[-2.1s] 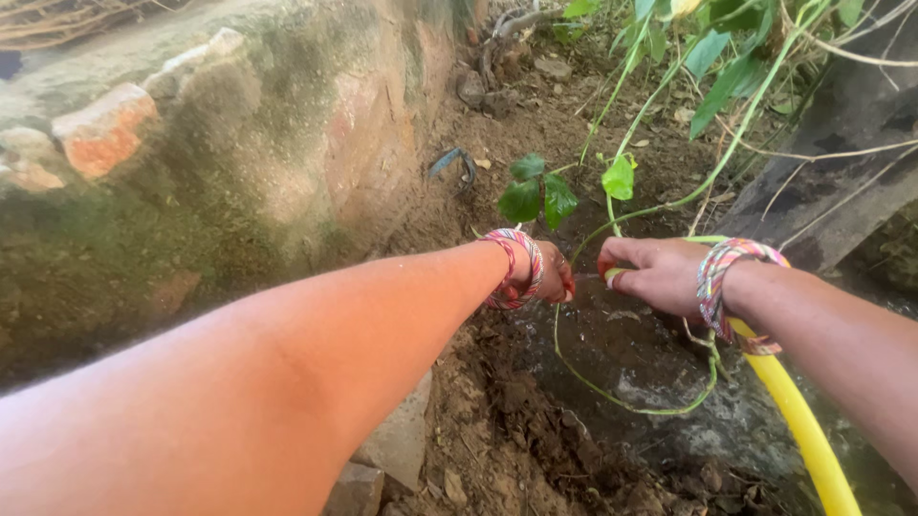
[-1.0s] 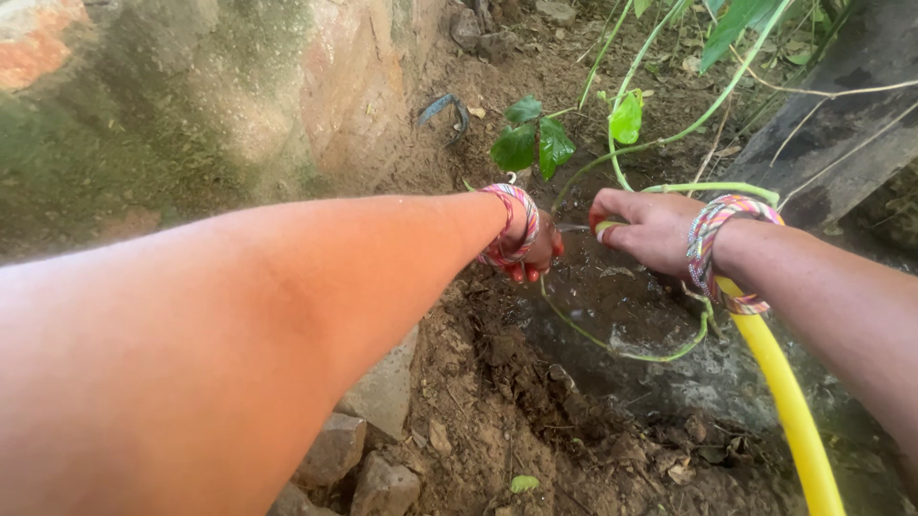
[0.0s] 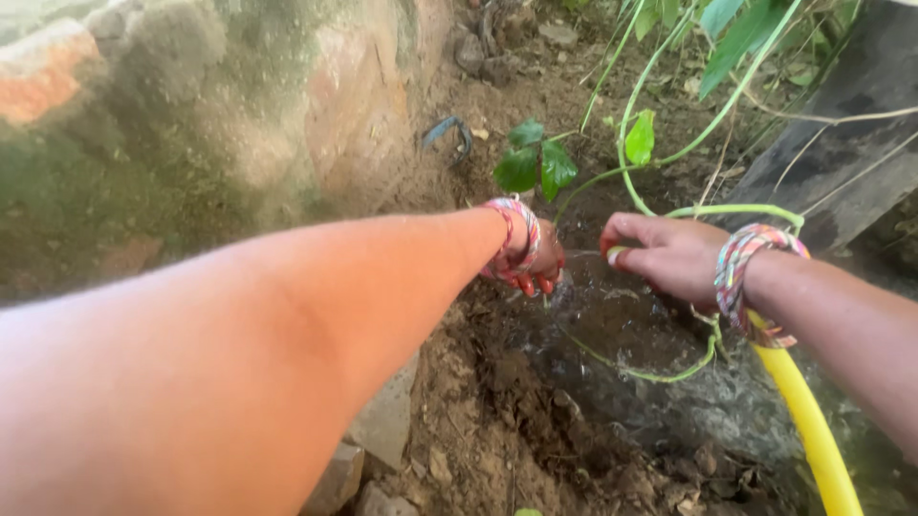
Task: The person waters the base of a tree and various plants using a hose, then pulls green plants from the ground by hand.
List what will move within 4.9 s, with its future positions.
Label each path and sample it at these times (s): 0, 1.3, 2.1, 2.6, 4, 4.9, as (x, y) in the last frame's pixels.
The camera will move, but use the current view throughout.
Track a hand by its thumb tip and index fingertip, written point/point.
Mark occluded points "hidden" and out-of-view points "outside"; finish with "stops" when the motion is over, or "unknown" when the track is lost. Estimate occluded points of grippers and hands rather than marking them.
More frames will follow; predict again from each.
yellow garden hose: (796, 397) (758, 362) (764, 364) (774, 369) (806, 386) (845, 401)
left hand: (552, 278)/(557, 276) (548, 272)/(554, 270) (536, 262)/(553, 259) (542, 274)/(560, 267) (562, 280)/(564, 269) (573, 298)/(576, 289)
right hand: (607, 264)/(604, 254) (596, 260)/(595, 251) (592, 270)/(589, 265) (601, 269)/(600, 262) (622, 271)/(614, 265) (657, 275)/(647, 267)

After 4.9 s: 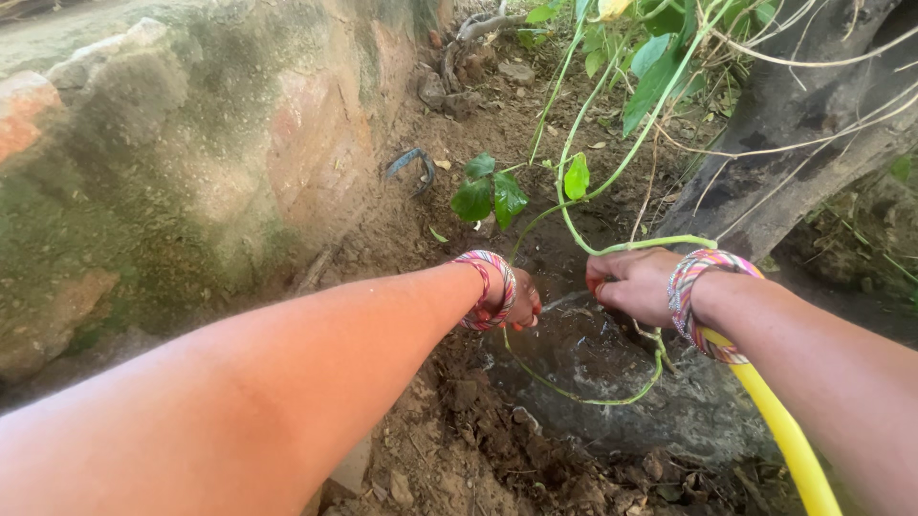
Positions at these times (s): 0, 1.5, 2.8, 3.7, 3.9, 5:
yellow garden hose: (770, 407) (737, 396) (731, 387) (796, 421) (779, 428) (755, 435)
left hand: (532, 323)/(535, 314) (550, 298)/(545, 271) (545, 289)/(556, 263) (555, 314)/(561, 303) (551, 311)/(551, 307) (552, 315)/(547, 311)
right hand: (602, 297)/(595, 291) (582, 282)/(574, 263) (619, 274)/(611, 266) (636, 319)/(622, 317) (606, 307)/(600, 304) (582, 309)/(575, 300)

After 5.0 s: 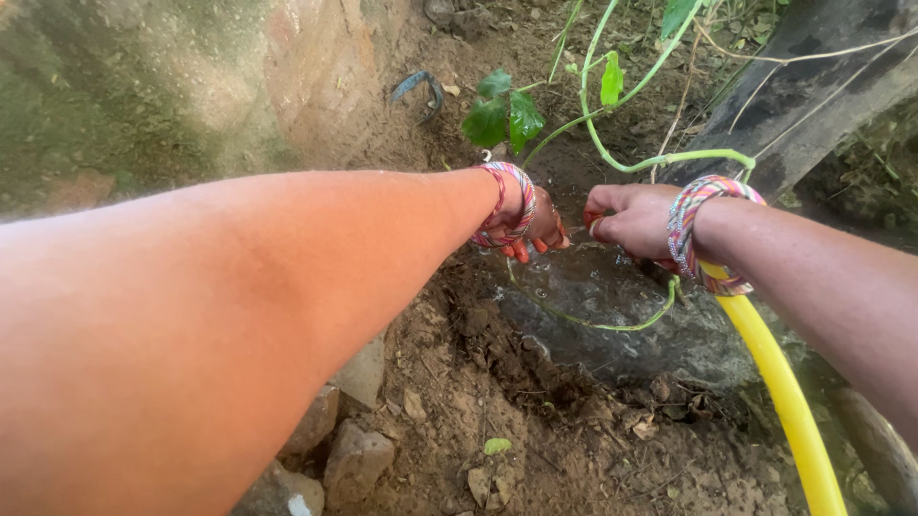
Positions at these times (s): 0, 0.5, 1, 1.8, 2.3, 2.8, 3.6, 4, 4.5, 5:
yellow garden hose: (769, 358) (766, 361) (754, 361) (713, 343) (707, 348) (705, 345) (713, 345) (706, 343) (709, 347) (714, 354)
left hand: (565, 246)/(559, 244) (568, 243)/(561, 229) (566, 238)/(555, 216) (517, 139)/(521, 114) (525, 158)/(532, 143) (525, 163)/(532, 152) (528, 175)/(538, 165) (529, 177)/(538, 168) (528, 180)/(538, 173) (529, 187)/(539, 181)
right hand: (599, 236)/(592, 229) (601, 224)/(599, 217) (607, 207)/(605, 197) (605, 169)/(610, 162) (596, 177)/(601, 168) (597, 174)/(603, 167) (616, 175)/(618, 171) (602, 176)/(607, 167) (573, 185)/(574, 182) (569, 203)/(574, 201)

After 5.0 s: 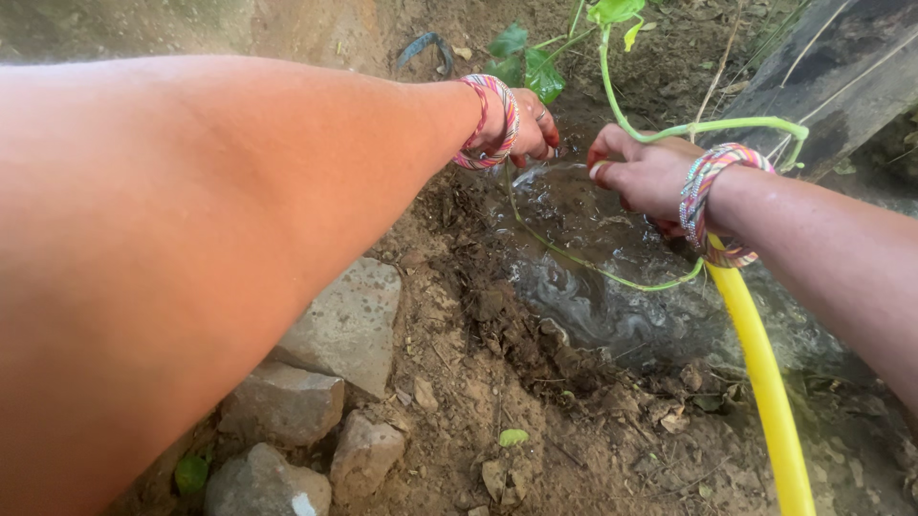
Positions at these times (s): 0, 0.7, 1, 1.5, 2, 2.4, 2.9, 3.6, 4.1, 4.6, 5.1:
yellow garden hose: (755, 341) (798, 360) (807, 357) outside outside outside outside outside outside outside outside
left hand: (547, 158)/(558, 150) (559, 174)/(569, 163) (559, 180)/(571, 171) (622, 235)/(631, 229) (709, 271)/(721, 242) (830, 300)/(833, 237) outside outside outside outside outside
right hand: (592, 174)/(597, 172) (620, 209)/(623, 204) (629, 196)/(630, 194) (736, 249)/(727, 247) (828, 237)/(823, 237) outside/(914, 252) outside outside outside outside outside

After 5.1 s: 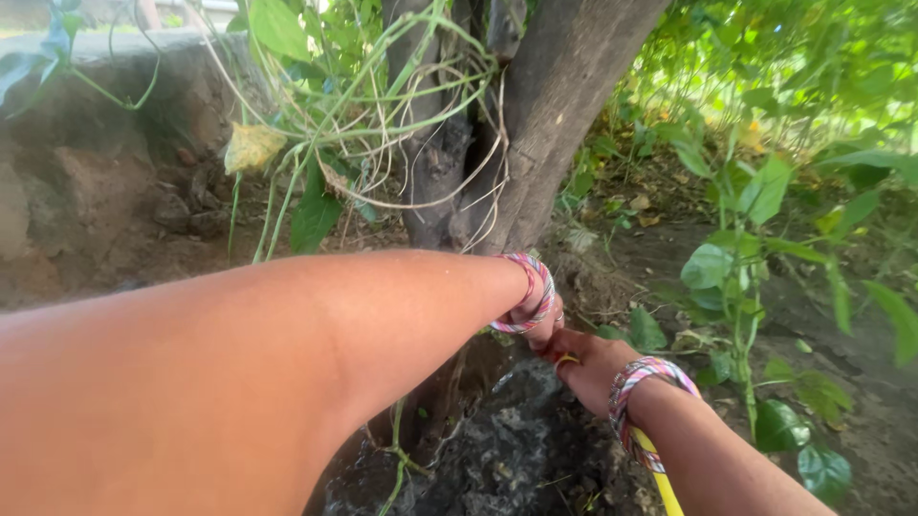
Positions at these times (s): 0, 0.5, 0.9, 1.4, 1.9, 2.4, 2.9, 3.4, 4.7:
yellow garden hose: (658, 473) (640, 491) (638, 486) (645, 478) (659, 483) (683, 460) (726, 475) (708, 484) outside
left hand: (537, 354)/(551, 344) (496, 350)/(507, 343) (510, 331)/(506, 319) (505, 349)/(507, 329) (514, 350)/(513, 340) (535, 366)/(530, 360) (559, 368)/(553, 365) (565, 385)/(563, 364) (752, 368)/(749, 359)
right hand: (562, 370)/(549, 356) (542, 350)/(534, 331) (543, 353)/(536, 335) (551, 355)/(544, 336) (561, 343)/(556, 335) (599, 331)/(596, 328) (626, 328)/(625, 330) (601, 344)/(596, 339) (813, 380)/(806, 376)

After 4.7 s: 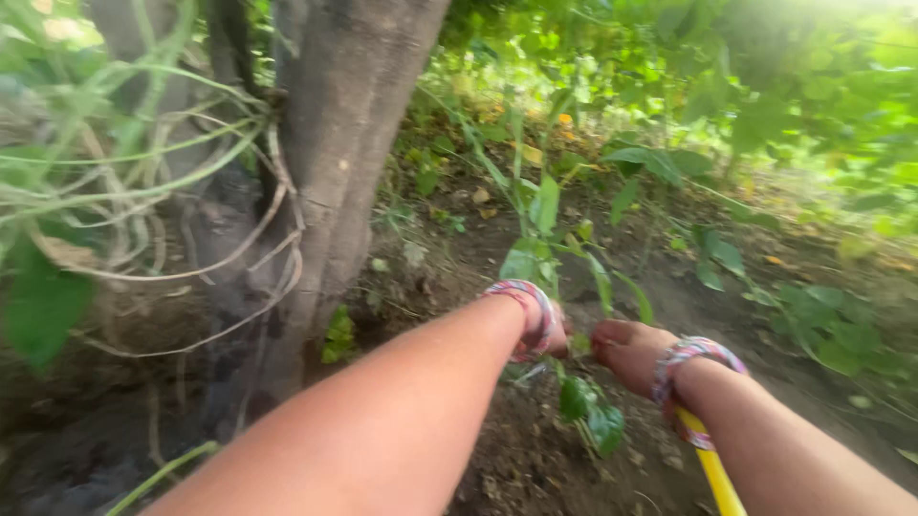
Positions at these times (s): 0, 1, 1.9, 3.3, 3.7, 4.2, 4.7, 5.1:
yellow garden hose: (710, 462) outside outside hidden hidden hidden hidden hidden
left hand: (557, 353)/(557, 343) (586, 375)/(583, 361) (652, 424)/(664, 416) outside outside outside unknown
right hand: (596, 355)/(594, 350) (603, 379)/(603, 376) (663, 401)/(662, 393) outside outside outside unknown

